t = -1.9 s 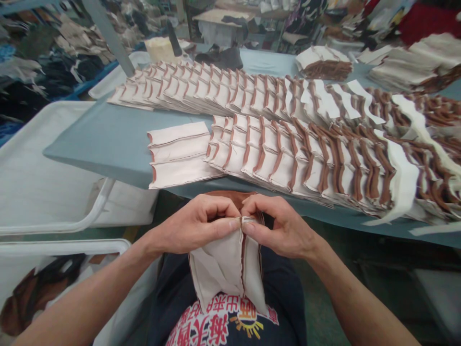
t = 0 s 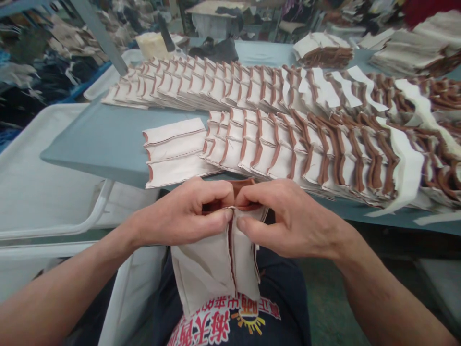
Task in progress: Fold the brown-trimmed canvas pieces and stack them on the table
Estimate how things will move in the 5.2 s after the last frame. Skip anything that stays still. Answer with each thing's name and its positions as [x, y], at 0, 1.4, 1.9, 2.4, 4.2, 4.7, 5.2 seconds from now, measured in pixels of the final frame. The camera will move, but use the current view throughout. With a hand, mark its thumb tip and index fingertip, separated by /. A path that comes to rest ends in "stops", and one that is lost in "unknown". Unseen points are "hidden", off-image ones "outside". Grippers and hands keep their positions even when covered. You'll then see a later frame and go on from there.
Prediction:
brown-trimmed canvas piece: [216, 252] hidden hidden [284, 264] hidden [315, 309] [253, 267]

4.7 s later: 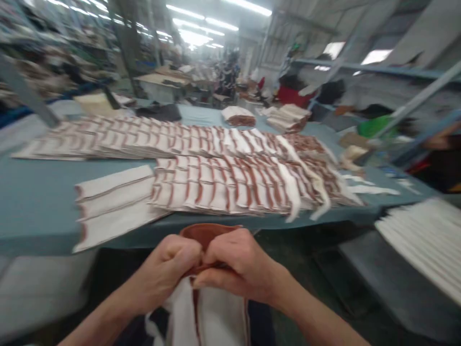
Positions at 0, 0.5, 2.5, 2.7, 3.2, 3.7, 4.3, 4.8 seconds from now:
brown-trimmed canvas piece: [209, 303] [170, 292] [203, 271] [193, 279] [198, 285] [190, 287] [184, 287] [178, 279]
left hand: [193, 248]/[169, 282] [179, 259]/[155, 274] [185, 252]/[181, 270] [192, 245]/[180, 265] [194, 259]/[182, 274] [187, 263]/[178, 275] [175, 261]/[179, 268] [186, 260]/[170, 275]
right hand: [174, 297]/[195, 281] [188, 255]/[191, 276] [184, 255]/[200, 247] [186, 250]/[201, 248] [184, 254]/[200, 253] [187, 262]/[199, 254] [184, 256]/[192, 258] [171, 271]/[190, 263]

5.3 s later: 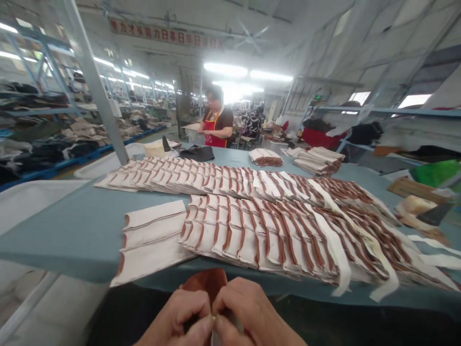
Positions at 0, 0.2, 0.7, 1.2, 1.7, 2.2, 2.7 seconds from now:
brown-trimmed canvas piece: [209, 312] outside outside [209, 325] outside outside outside
left hand: [216, 317]/[193, 337] [210, 325]/outside [189, 319]/[188, 330] [205, 293]/[199, 317] [222, 308]/[221, 320] [215, 312]/[221, 317] [204, 302]/[205, 312]
right hand: [219, 319]/[216, 319] [208, 339]/[217, 338] [206, 323]/[211, 328] [218, 309]/[219, 312] [228, 321]/[235, 324] [223, 318]/[234, 322] [214, 309]/[225, 312]

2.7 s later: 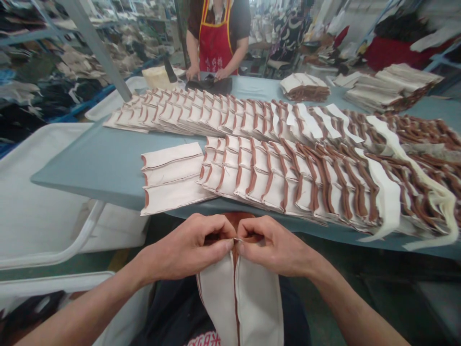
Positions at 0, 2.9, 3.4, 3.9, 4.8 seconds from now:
short white fabric strip: [274, 117] [266, 107] [265, 99] [246, 129] [250, 248]
right hand: [238, 248]/[250, 252] [266, 112]/[273, 115] [267, 101]/[272, 108] [265, 132]/[276, 150] [272, 251]/[265, 238]

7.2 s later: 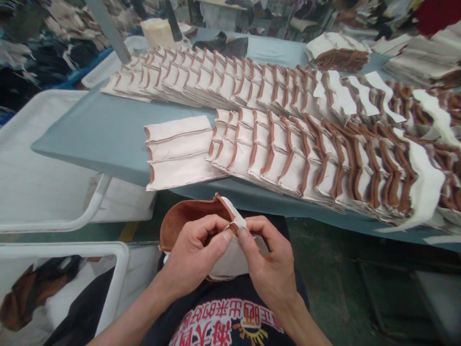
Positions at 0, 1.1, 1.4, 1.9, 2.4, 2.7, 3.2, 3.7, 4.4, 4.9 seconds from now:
brown-trimmed canvas piece: [212, 242] [210, 249] [209, 249] [212, 253] [215, 251] [214, 249] [214, 249] [215, 249] [219, 253] [229, 257]
short white fabric strip: [249, 237] [241, 260] [241, 258] [241, 261] [242, 259] [241, 257] [241, 258] [245, 263] [245, 270] [250, 285]
left hand: [233, 231]/[233, 244] [226, 230]/[212, 252] [226, 229]/[210, 251] [222, 224]/[214, 251] [232, 242]/[229, 250] [227, 236]/[229, 247] [225, 239]/[231, 250] [227, 241]/[236, 251] [232, 243]/[238, 255] [231, 249]/[247, 261]
right hand: [242, 228]/[238, 235] [229, 237]/[239, 252] [228, 237]/[240, 252] [224, 242]/[240, 253] [230, 237]/[241, 249] [227, 236]/[238, 249] [231, 233]/[240, 251] [233, 234]/[240, 252] [241, 235]/[241, 255] [266, 235]/[269, 232]

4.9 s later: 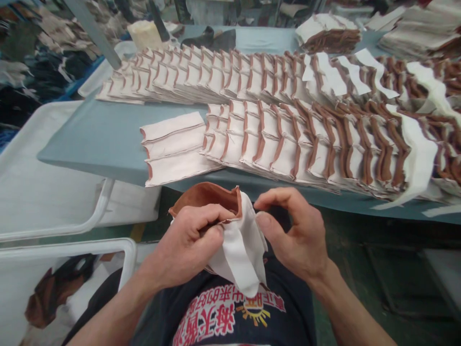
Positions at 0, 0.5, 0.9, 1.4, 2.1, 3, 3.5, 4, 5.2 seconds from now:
brown-trimmed canvas piece: [220, 235] [216, 235] [218, 242] [228, 250] [215, 252] [210, 267] [208, 260] [207, 254] [230, 247]
short white fabric strip: [239, 258] [231, 268] [228, 269] [229, 268] [225, 278] [214, 300] [219, 299] [224, 298] [213, 281]
left hand: [221, 228]/[237, 238] [211, 232]/[219, 236] [213, 233]/[229, 237] [213, 244]/[237, 229] [221, 225]/[210, 254] [226, 268]/[210, 272] unknown
right hand: [252, 212]/[256, 210] [226, 230]/[240, 233] [224, 241]/[248, 239] [232, 215]/[241, 239] [236, 244]/[245, 253] [223, 301]/[238, 280] unknown

